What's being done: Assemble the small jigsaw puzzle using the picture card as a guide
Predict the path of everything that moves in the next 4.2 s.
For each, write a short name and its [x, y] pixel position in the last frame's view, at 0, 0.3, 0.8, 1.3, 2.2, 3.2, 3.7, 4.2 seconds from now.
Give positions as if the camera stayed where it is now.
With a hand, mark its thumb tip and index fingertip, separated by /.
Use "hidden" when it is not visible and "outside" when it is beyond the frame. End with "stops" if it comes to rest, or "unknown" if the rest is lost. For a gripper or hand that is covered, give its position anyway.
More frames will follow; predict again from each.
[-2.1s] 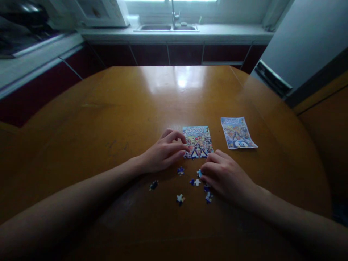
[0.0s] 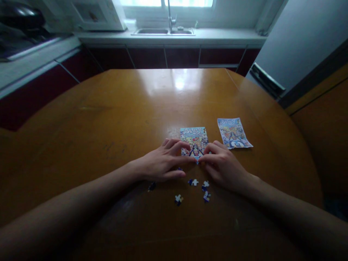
left hand: [186, 178]/[198, 162] [185, 174]/[196, 158] [188, 174]/[199, 160] [159, 127]/[171, 131] [163, 129]/[172, 133] [164, 129]/[172, 134] [166, 130]/[173, 134] [168, 131]/[174, 136]
right hand: [204, 162]/[200, 165] [222, 141]/[215, 142] [257, 121]/[247, 120] [268, 114]/[259, 112] [263, 117]/[254, 115] [264, 118]/[254, 115] [262, 119]/[253, 117] [202, 179]/[200, 182]

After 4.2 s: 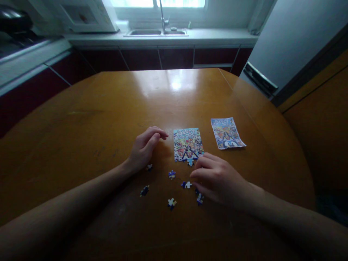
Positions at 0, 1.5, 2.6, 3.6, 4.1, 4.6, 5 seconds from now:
white and navy puzzle piece: [187, 185] [202, 160] [187, 180] [193, 165] [197, 161] stops
right hand: [195, 182]/[193, 184] [202, 159]/[201, 161] [193, 177]/[183, 177] [197, 165]/[196, 168] [200, 161]/[201, 166] stops

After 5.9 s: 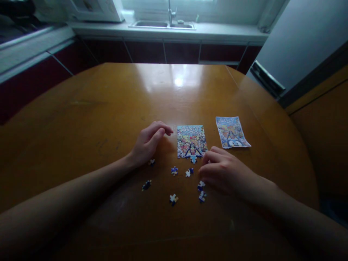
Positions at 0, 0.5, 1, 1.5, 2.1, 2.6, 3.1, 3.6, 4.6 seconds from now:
white and navy puzzle piece: [201, 185] [203, 173] [201, 173] [199, 159] stops
right hand: [201, 178]/[202, 180] [203, 177]/[210, 177] [206, 175]/[205, 177] [203, 161]/[201, 162] [202, 160]/[199, 165] [201, 160]/[199, 165] [205, 158]/[200, 159] [209, 159]/[203, 166] [208, 157]/[201, 161]

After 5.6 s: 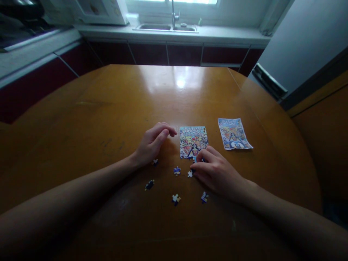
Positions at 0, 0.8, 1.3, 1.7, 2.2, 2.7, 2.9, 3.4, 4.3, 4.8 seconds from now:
white and navy puzzle piece: [191, 173] [190, 167] [191, 171] [192, 175] [191, 163] [189, 161] stops
left hand: [169, 130]/[175, 135] [184, 158]/[187, 157] [182, 153]/[184, 156] [182, 151]/[184, 155] [182, 153]/[185, 156] [184, 165]/[188, 165] [184, 165]/[188, 166] [182, 156]/[189, 156] [183, 164]/[190, 164] [170, 132]/[177, 141]
right hand: [196, 171]/[193, 174] [194, 169]/[195, 171] [196, 174]/[192, 174] [193, 177]/[194, 174] [194, 165]/[192, 166] [194, 161]/[190, 161] [198, 162]/[193, 165] [209, 153]/[199, 156] [216, 148]/[205, 152] [242, 129]/[233, 127]

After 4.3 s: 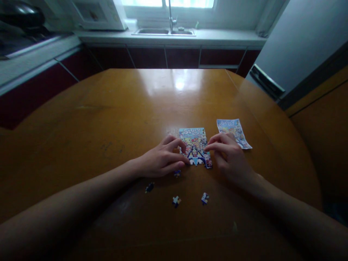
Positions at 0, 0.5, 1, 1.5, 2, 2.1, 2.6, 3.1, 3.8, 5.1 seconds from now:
purple-blue puzzle piece: [177, 173] [177, 173] [177, 173] [177, 173] [177, 173] [177, 173] [177, 173] [178, 172] [183, 164] [183, 162]
left hand: [183, 166]/[190, 165] [170, 134]/[177, 143] [176, 153]/[182, 159] [178, 155]/[185, 162] [170, 139]/[174, 151] [170, 138]/[174, 149] [175, 181]/[173, 175] [175, 175]/[174, 176] [181, 165]/[182, 165] [182, 163]/[183, 167]
right hand: [215, 149]/[205, 154] [240, 129]/[231, 128] [205, 186]/[200, 191] [205, 188]/[201, 193] [216, 157]/[209, 161] [219, 152]/[212, 155] stops

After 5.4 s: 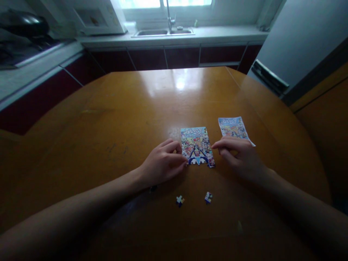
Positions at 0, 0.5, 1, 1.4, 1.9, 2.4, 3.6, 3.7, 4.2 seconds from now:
lavender and white puzzle piece: [208, 196] [208, 196] [208, 198] [206, 195] [202, 194] [197, 190] [187, 168] stops
left hand: [185, 162]/[188, 165] [185, 157]/[188, 157] [181, 153]/[185, 152] [181, 153]/[186, 152] [183, 154]/[187, 153] [183, 152]/[186, 152] [184, 166]/[180, 172] [185, 167]/[180, 172] [182, 162]/[179, 166]
right hand: [221, 148]/[213, 152] [221, 150]/[213, 153] [209, 197]/[210, 197] [207, 191]/[204, 194] [204, 194]/[208, 199] [199, 188]/[203, 194] [190, 169]/[193, 174] [190, 170]/[194, 176] [207, 160]/[202, 159]

